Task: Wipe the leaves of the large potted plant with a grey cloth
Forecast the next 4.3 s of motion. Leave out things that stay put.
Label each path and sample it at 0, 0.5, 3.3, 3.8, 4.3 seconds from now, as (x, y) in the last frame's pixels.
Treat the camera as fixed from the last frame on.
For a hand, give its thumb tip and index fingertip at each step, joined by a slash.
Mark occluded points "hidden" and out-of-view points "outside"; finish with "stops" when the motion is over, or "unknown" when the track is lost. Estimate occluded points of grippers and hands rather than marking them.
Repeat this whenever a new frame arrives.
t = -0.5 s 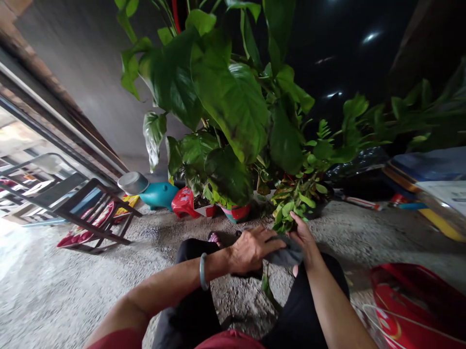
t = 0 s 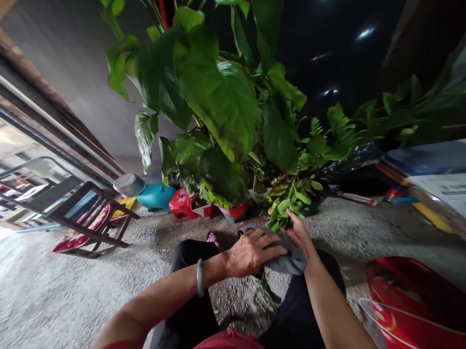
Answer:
grey and yellow cloth: (282, 257) (268, 273) (189, 201) (185, 191) (168, 189)
left hand: (271, 251)/(289, 244) (256, 264)/(277, 256) (184, 208)/(182, 191) (181, 206)/(180, 185) (167, 203)/(154, 181)

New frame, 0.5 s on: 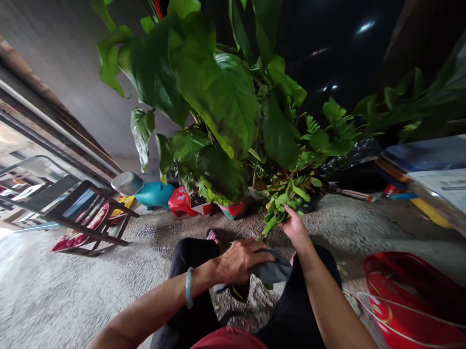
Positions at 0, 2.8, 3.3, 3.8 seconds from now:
grey and yellow cloth: (268, 269) (187, 200) (183, 189) (165, 188)
left hand: (256, 262)/(276, 253) (183, 206)/(180, 190) (180, 204)/(178, 183) (165, 201)/(151, 180)

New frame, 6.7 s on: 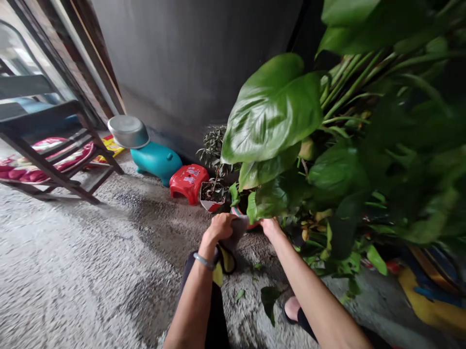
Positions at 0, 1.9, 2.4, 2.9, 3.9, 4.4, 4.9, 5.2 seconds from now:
grey and yellow cloth: (232, 239) (324, 255) (236, 218) (293, 181) (307, 195) (300, 2) (389, 60) outside
left hand: (227, 225)/(239, 216) (300, 261)/(317, 222) (236, 234)/(203, 194) (259, 197)/(275, 170) (282, 211)/(288, 184) (256, 86)/(252, 32) unknown

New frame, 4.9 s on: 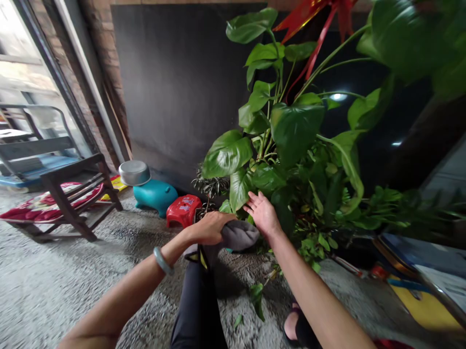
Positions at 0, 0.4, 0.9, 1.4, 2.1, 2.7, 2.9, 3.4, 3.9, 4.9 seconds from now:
grey and yellow cloth: (244, 145) (261, 160) (291, 212) (290, 277) (301, 237) (392, 291) (435, 182) (315, 233) (327, 249) (279, 163)
right hand: (257, 190)/(250, 193) (274, 229)/(266, 229) (307, 235)/(307, 237) (314, 262)/(309, 258) (327, 278)/(319, 272) (357, 231)/(328, 227) (358, 194)/(341, 197) (312, 223)/(308, 227) (310, 224)/(302, 221) (318, 226)/(320, 230)

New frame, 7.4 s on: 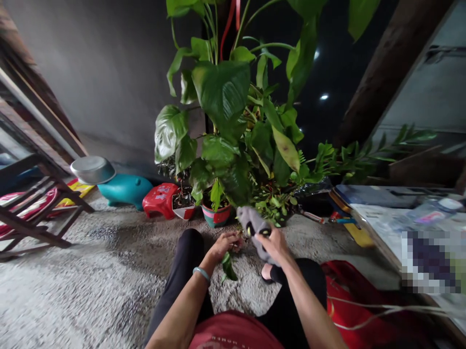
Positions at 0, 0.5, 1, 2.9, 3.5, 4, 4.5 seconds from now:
grey and yellow cloth: (255, 230) (267, 223) (315, 228) (264, 243) (244, 206) (243, 186) (257, 220)
left hand: (242, 236)/(240, 240) (242, 240)/(241, 238) (242, 241)/(239, 238) (232, 242)/(235, 240) (228, 205)/(239, 204) (217, 207)/(232, 205) (216, 208)/(229, 204)
right hand: (259, 233)/(265, 228) (262, 221)/(268, 216) (309, 219)/(316, 220) (263, 240)/(269, 240) (256, 200)/(251, 203) (256, 187)/(250, 187) (269, 212)/(259, 213)

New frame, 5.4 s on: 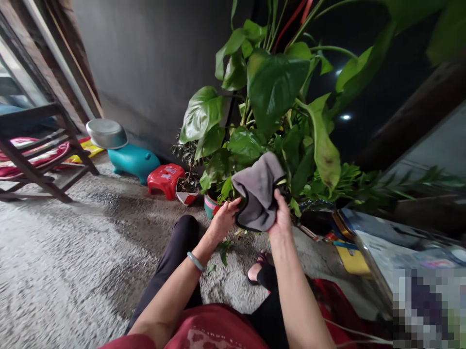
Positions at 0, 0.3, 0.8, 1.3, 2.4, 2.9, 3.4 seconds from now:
grey and yellow cloth: (259, 192) (264, 247) (338, 242) (311, 205) (300, 201) (346, 186) (302, 249)
left hand: (228, 199)/(239, 201) (235, 203)/(234, 202) (305, 197)/(306, 190) (292, 179)/(299, 187) (277, 179)/(285, 183) (277, 180)/(284, 184) (295, 183)/(290, 172)
right hand: (274, 192)/(269, 191) (276, 238)/(271, 237) (362, 245)/(356, 236) (335, 201)/(332, 195) (320, 197)/(316, 195) (364, 195)/(361, 191) (316, 244)/(304, 242)

